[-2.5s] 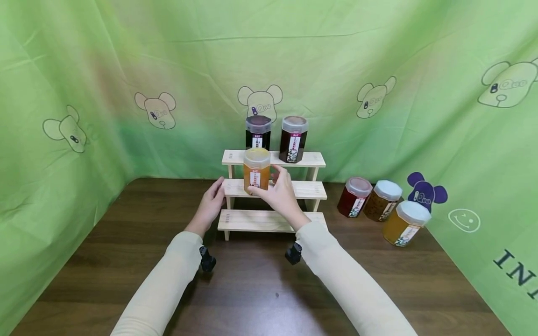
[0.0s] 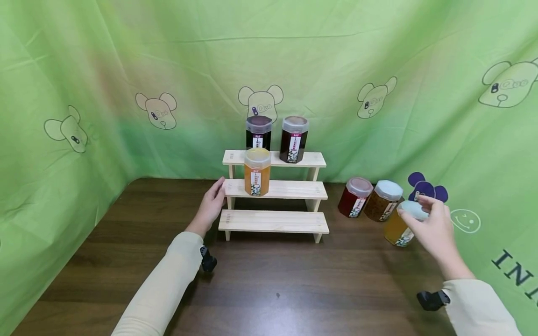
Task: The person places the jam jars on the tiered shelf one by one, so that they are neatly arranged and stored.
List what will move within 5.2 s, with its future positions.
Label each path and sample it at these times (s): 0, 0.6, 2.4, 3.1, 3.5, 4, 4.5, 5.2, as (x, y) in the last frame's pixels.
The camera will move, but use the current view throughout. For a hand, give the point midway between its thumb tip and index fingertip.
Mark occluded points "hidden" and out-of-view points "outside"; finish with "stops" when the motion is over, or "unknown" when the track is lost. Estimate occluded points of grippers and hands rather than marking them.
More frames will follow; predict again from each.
yellow jam jar with pale lid: (407, 223) (407, 223) (407, 223) (407, 224) (411, 217) (408, 208) (390, 197) (354, 185)
right hand: (425, 204) (435, 210) (413, 224) (414, 225) (417, 216) (416, 209) (401, 198) (364, 184)

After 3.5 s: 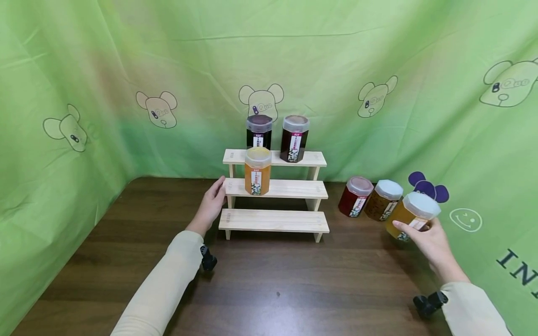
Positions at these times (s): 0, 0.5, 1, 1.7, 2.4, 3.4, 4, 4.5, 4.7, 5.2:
yellow jam jar with pale lid: (412, 217) (408, 207) (391, 196) (355, 185) (320, 178) (299, 177) (295, 172) stops
right hand: (417, 216) (417, 209) (402, 197) (365, 183) (330, 178) (310, 176) stops

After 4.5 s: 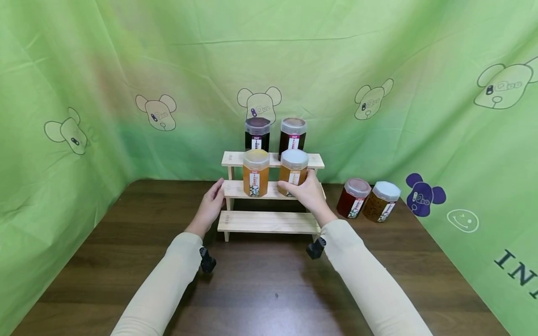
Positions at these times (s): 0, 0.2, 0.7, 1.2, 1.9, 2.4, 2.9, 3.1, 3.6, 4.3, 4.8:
right hand: (304, 175) (304, 176) (306, 177) (318, 178) (366, 174) (375, 179) (374, 183) (371, 187) (365, 198) stops

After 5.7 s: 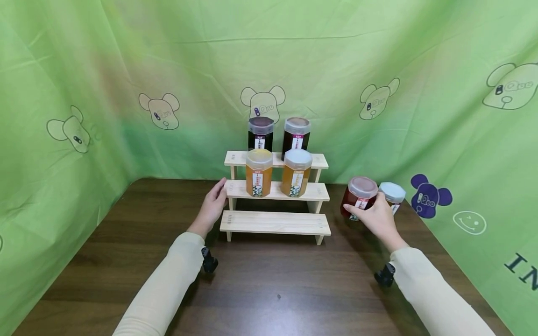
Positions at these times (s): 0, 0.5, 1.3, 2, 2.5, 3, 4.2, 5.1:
red jam jar: (359, 199) (359, 200) (328, 202) (285, 206) (268, 207) (261, 210) stops
right hand: (372, 198) (373, 198) (340, 201) (296, 207) (280, 209) (273, 209) (272, 210) (278, 208)

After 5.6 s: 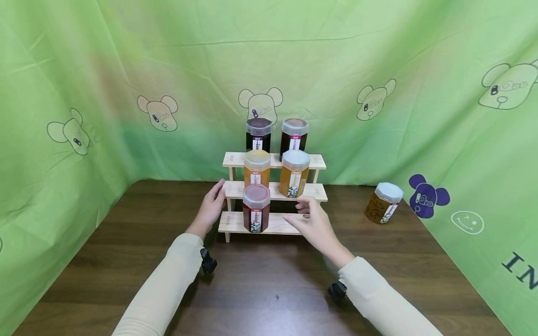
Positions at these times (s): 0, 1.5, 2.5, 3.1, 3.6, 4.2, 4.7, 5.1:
right hand: (305, 208) (420, 201) (397, 201) (395, 201) (395, 202) (393, 203) (398, 204) (398, 204)

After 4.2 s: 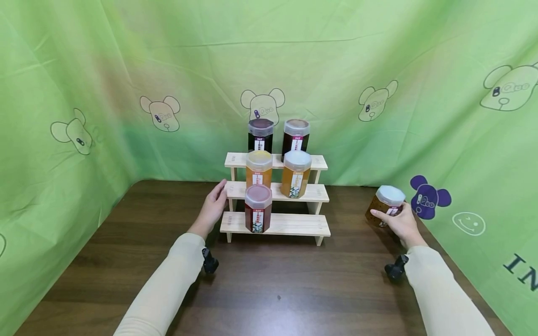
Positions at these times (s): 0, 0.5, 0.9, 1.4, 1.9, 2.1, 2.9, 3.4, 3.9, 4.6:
brown speckled jam jar: (385, 206) (386, 207) (386, 209) (380, 209) (363, 207) (353, 207) (316, 211) (304, 212) (299, 213) hidden
right hand: (395, 204) (400, 205) (399, 205) (394, 205) (376, 204) (366, 204) (328, 208) (315, 209) (311, 209) unknown

